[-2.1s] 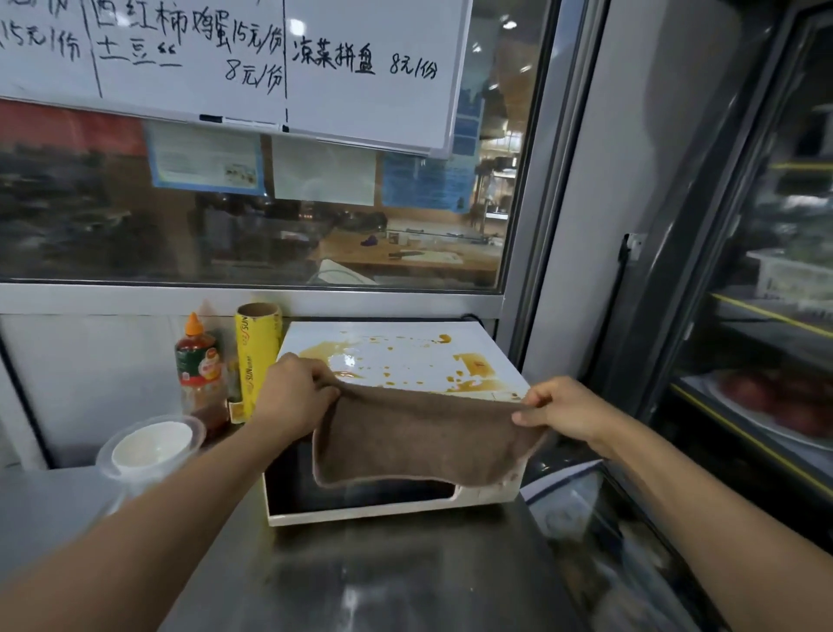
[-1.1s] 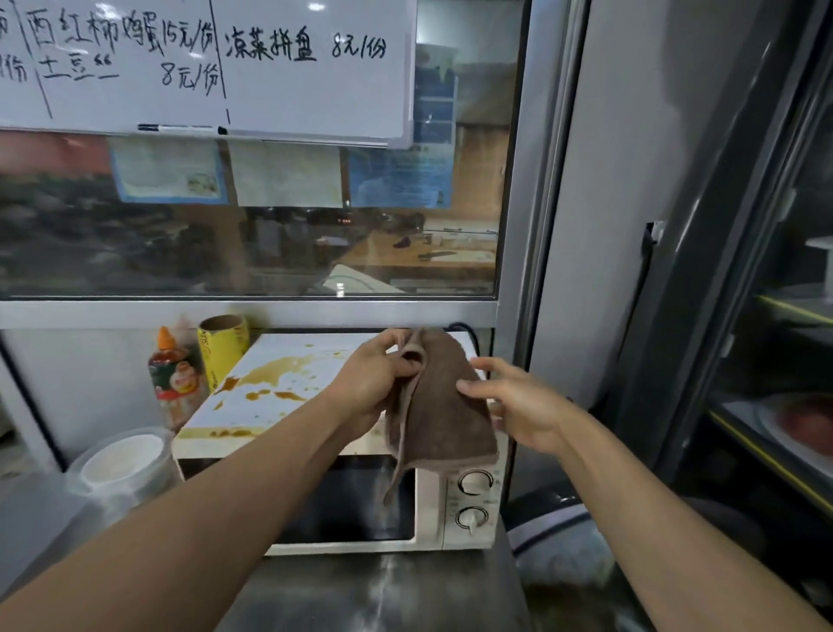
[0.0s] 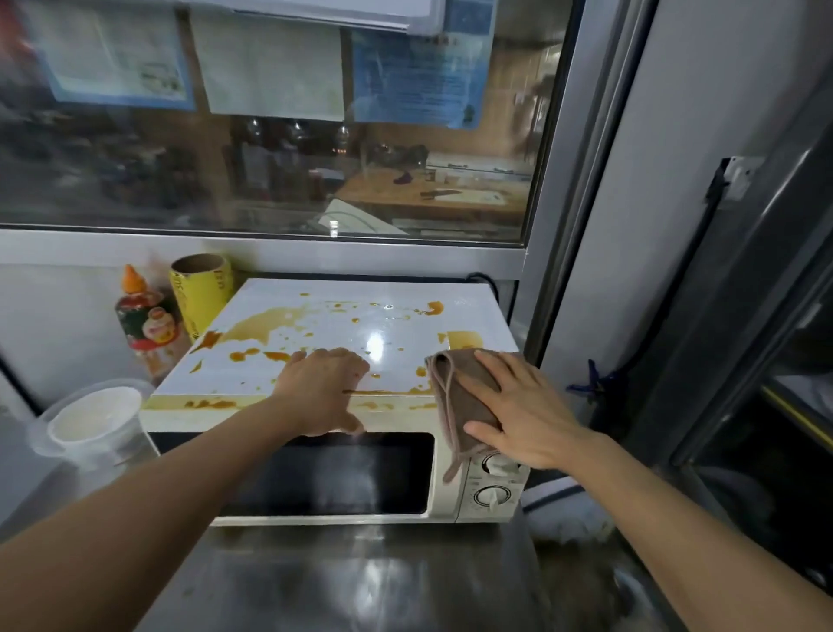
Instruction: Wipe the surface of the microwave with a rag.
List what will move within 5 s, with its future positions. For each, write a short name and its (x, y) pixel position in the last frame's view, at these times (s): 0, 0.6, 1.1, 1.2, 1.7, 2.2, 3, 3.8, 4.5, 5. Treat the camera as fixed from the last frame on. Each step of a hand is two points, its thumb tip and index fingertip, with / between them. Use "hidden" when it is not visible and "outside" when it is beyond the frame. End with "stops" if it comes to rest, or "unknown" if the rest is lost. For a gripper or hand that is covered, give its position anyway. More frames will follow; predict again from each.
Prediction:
brown rag: (465, 397) (444, 391) (452, 380) (454, 373) (433, 301) (391, 334) (326, 303) (232, 332) (222, 403) (304, 408)
left hand: (366, 426)/(363, 371) (369, 422)/(362, 343) (373, 368)/(368, 324) (368, 356)/(367, 318) (372, 347)/(369, 319) (315, 334)/(309, 308) (267, 331)/(254, 301) (195, 386)/(183, 328) (145, 460)/(143, 362) (192, 426)/(188, 357)
right hand: (463, 423)/(451, 364) (450, 411)/(446, 360) (441, 384)/(451, 350) (446, 370)/(451, 339) (424, 297)/(426, 279) (394, 326)/(372, 307) (319, 295)/(313, 277) (220, 326)/(199, 312) (205, 420)/(213, 381) (297, 422)/(309, 383)

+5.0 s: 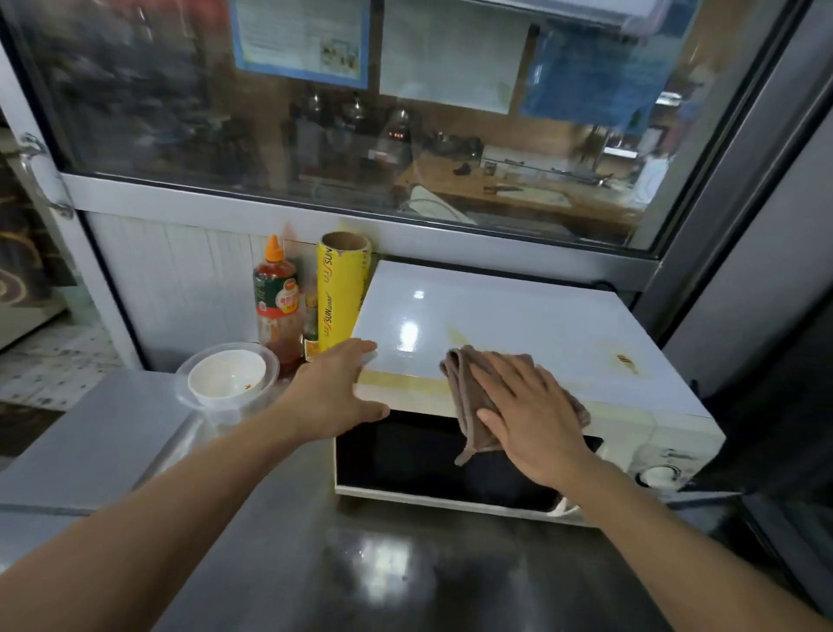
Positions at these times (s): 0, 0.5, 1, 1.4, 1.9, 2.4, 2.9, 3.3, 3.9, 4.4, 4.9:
brown rag: (479, 397) (453, 349) (605, 395) (542, 403) (643, 425) (552, 393) (507, 396) (575, 461) (755, 419) (685, 403) (641, 354)
left hand: (393, 402)/(378, 335) (410, 403)/(381, 323) (466, 415)/(445, 333) (455, 419)/(440, 342) (466, 425)/(444, 350) (538, 348)/(554, 358) (479, 329)/(470, 327) (531, 431)/(531, 420) (730, 457)/(720, 436) (622, 375)/(616, 350) (560, 314)/(554, 296)
right hand: (480, 410)/(477, 373) (438, 337)/(429, 318) (603, 380)/(596, 347) (536, 429)/(532, 375) (660, 444)/(650, 398) (579, 419)/(570, 320) (562, 390)/(572, 326) (608, 460)/(621, 450) (762, 354)/(749, 337) (684, 390)/(680, 361) (635, 355)/(619, 341)

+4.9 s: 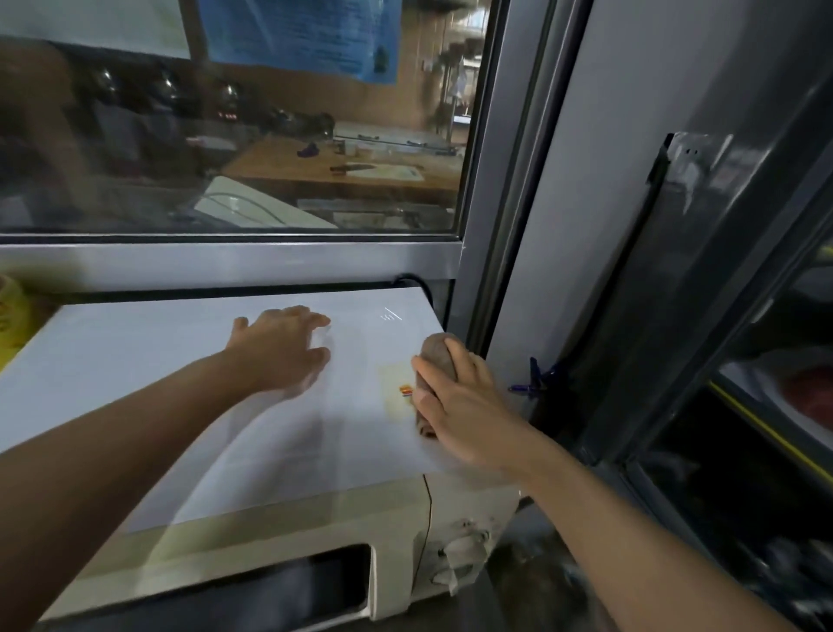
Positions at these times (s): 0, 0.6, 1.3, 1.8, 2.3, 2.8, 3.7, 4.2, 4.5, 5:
brown rag: (433, 378) (403, 300) (270, 315) (368, 321) (402, 322) (316, 401) (292, 337) (351, 484) (244, 481) (488, 458)
left hand: (331, 342)/(329, 315) (319, 325)/(315, 302) (146, 368)/(143, 338) (146, 368)/(140, 344) (267, 376)/(268, 340) (206, 396)/(217, 352) (199, 395)/(198, 369) (162, 476)/(186, 427) (142, 482)/(180, 422) (146, 483)/(184, 431)
right hand: (422, 384)/(411, 362) (395, 297)/(384, 277) (272, 324)/(258, 286) (375, 328)/(355, 290) (418, 329)/(382, 298) (345, 402)/(283, 373) (308, 342)/(266, 313) (358, 557)/(340, 453) (225, 571)/(233, 469) (479, 501)/(490, 426)

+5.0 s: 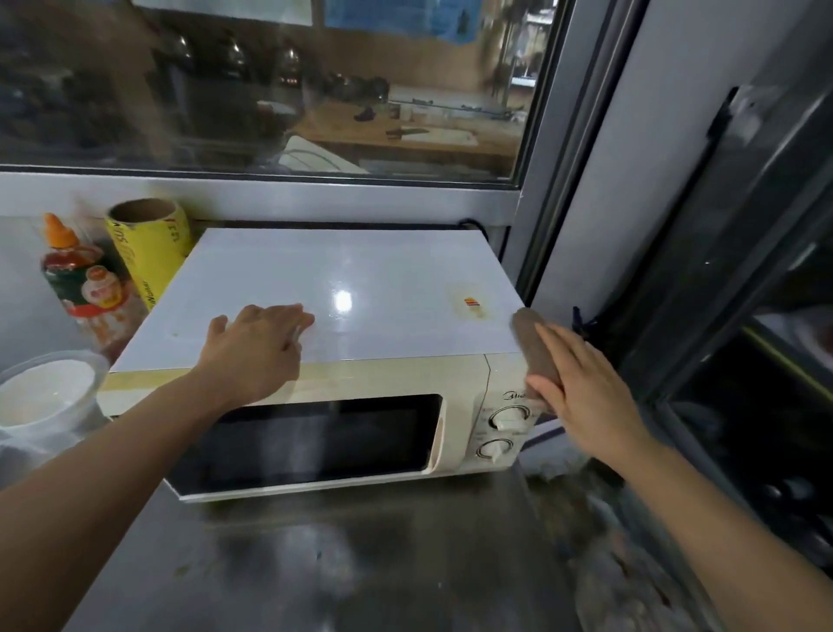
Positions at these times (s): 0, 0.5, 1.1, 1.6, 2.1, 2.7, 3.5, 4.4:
brown rag: (534, 348) (496, 328) (465, 242) (409, 249) (255, 281) (221, 275) (224, 238) (173, 292)
left hand: (293, 337)/(311, 311) (298, 299)/(308, 272) (280, 285)/(284, 262) (233, 271)/(243, 254) (181, 273)/(192, 254) (176, 291)/(178, 262) (145, 319)/(167, 302) (128, 415)/(142, 349)
right hand: (525, 376)/(537, 327) (490, 325)/(488, 284) (456, 232)/(459, 214) (403, 244)/(395, 220) (263, 289)/(232, 259) (226, 279)/(196, 258) (224, 235)/(197, 227) (185, 297)/(151, 280)

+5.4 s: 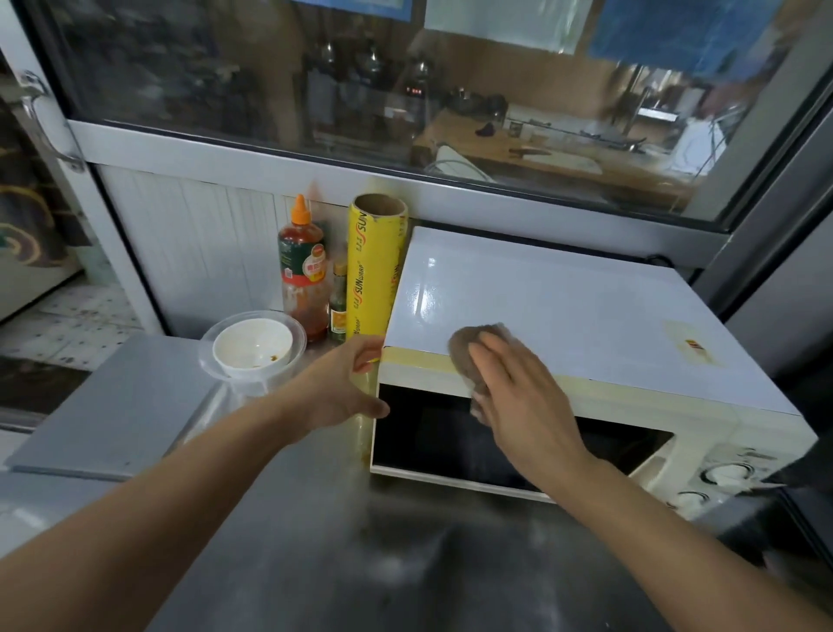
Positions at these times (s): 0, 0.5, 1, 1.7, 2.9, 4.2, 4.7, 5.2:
brown rag: (474, 358) (493, 363) (513, 353) (760, 401) (739, 439) (610, 523) (666, 478) (641, 501)
left hand: (392, 415)/(393, 341) (406, 397)/(402, 326) (400, 393)/(395, 330) (401, 397)/(391, 333) (558, 456)/(601, 390) (559, 448)/(599, 385) (561, 452)/(602, 387) (560, 444)/(601, 384)
right hand: (479, 409)/(476, 351) (499, 409)/(501, 353) (503, 381)/(509, 341) (741, 416)/(762, 384) (710, 446)/(745, 435) (600, 506)/(637, 503) (659, 473)/(701, 469) (633, 488)/(665, 497)

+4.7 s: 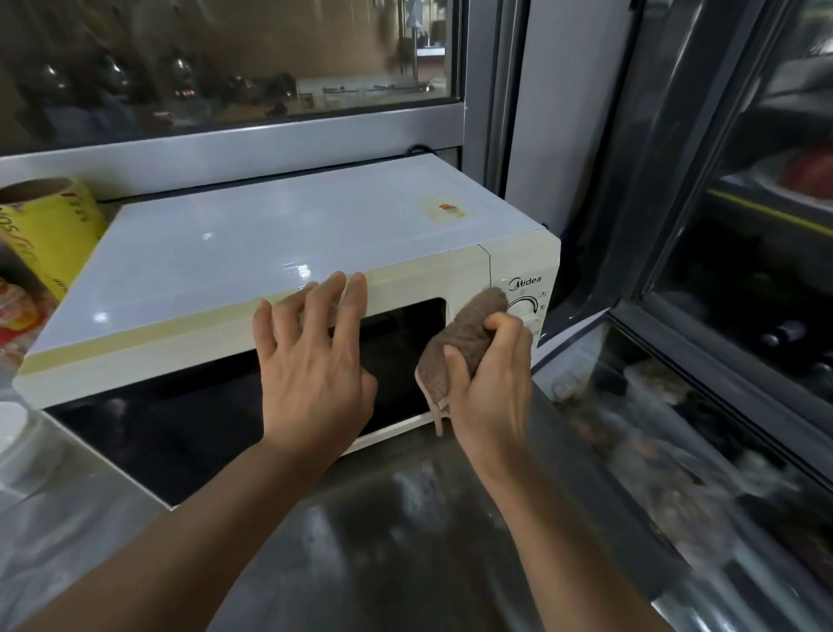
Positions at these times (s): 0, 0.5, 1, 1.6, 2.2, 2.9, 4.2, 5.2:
brown rag: (458, 345) (459, 381) (462, 368) (538, 285) (520, 311) (522, 351) (498, 365) (493, 405)
left hand: (345, 374)/(349, 283) (343, 367)/(347, 280) (349, 373)/(348, 284) (388, 357)/(397, 275) (386, 359)/(395, 276) (391, 355)/(395, 276) stops
right hand: (450, 345)/(481, 320) (447, 373)/(478, 366) (459, 367)/(487, 344) (542, 276)/(562, 264) (522, 304)/(540, 294) (526, 341)/(544, 337) (500, 382)/(498, 375) (499, 399)/(508, 395)

